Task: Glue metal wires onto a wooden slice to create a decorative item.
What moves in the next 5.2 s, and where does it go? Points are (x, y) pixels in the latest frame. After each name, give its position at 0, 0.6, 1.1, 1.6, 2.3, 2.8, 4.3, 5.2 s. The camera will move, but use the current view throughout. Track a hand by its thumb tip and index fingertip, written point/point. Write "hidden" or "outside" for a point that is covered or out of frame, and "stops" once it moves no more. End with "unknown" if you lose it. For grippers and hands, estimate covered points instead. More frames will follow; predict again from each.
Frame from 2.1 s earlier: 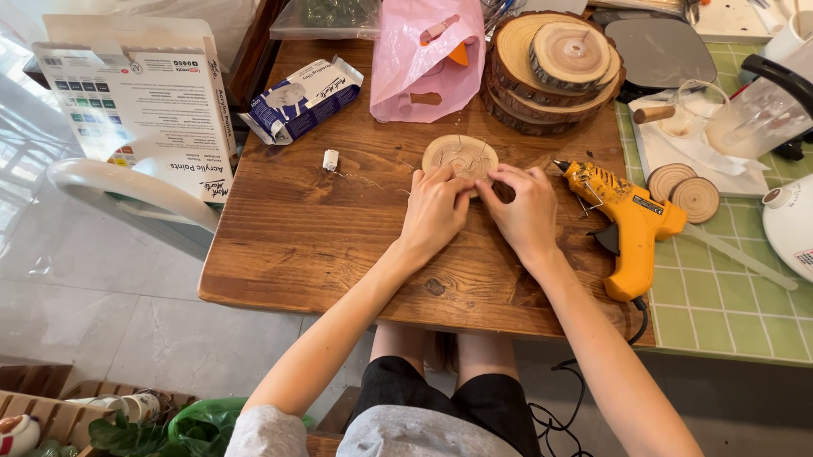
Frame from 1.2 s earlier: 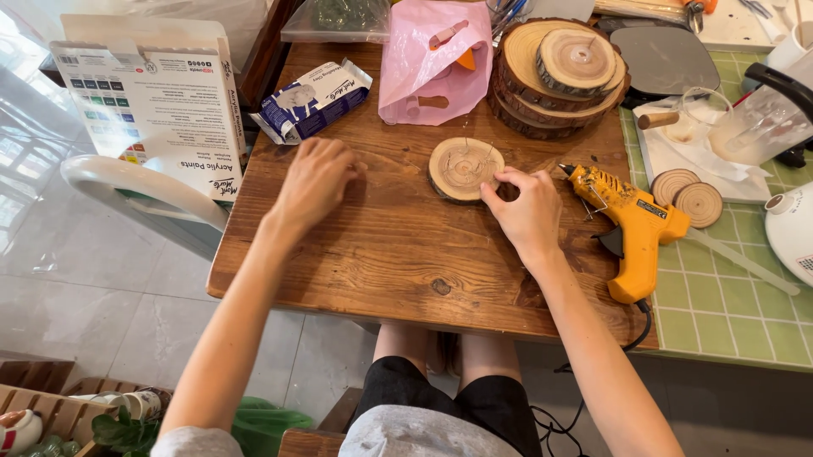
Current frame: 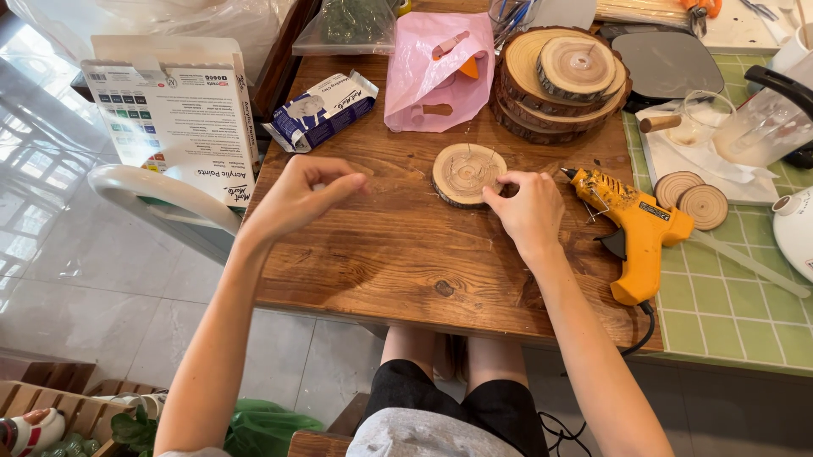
thin wire string light with white battery box: (367, 179) (333, 177) stops
left hand: (361, 181)/(364, 193) (396, 184)/(404, 178) (435, 218)/(431, 213) (443, 190)/(442, 186) (450, 193)/(440, 190) (449, 192)/(441, 189) (457, 194)/(432, 169) (458, 211)/(449, 203)

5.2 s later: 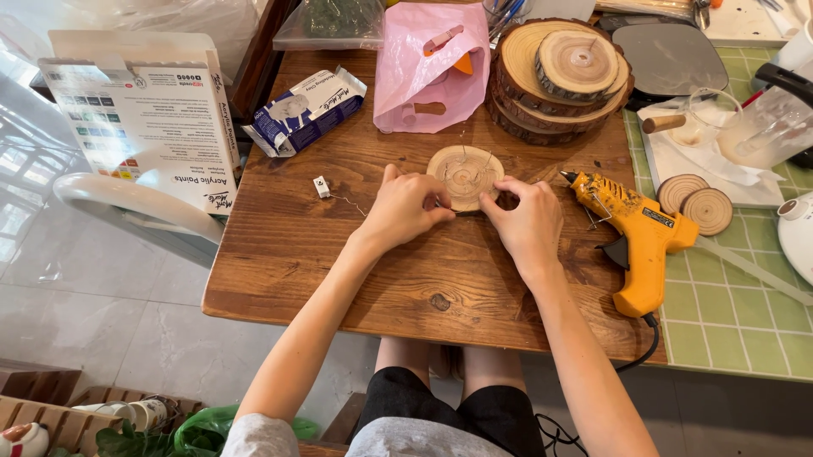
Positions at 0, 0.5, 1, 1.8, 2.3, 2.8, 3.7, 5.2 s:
left hand: (453, 217)/(443, 209) (447, 196)/(441, 190) (449, 189)/(439, 190) (453, 195)/(446, 191) (453, 195)/(445, 191) (453, 193)/(447, 192) (454, 194)/(446, 192) (397, 198)/(397, 182)
right hand: (483, 198)/(500, 184) (482, 197)/(500, 182) (481, 198)/(498, 184) (482, 199)/(499, 183) (483, 198)/(499, 184) (484, 199)/(501, 182) (522, 180)/(527, 172) (449, 231)/(460, 200)

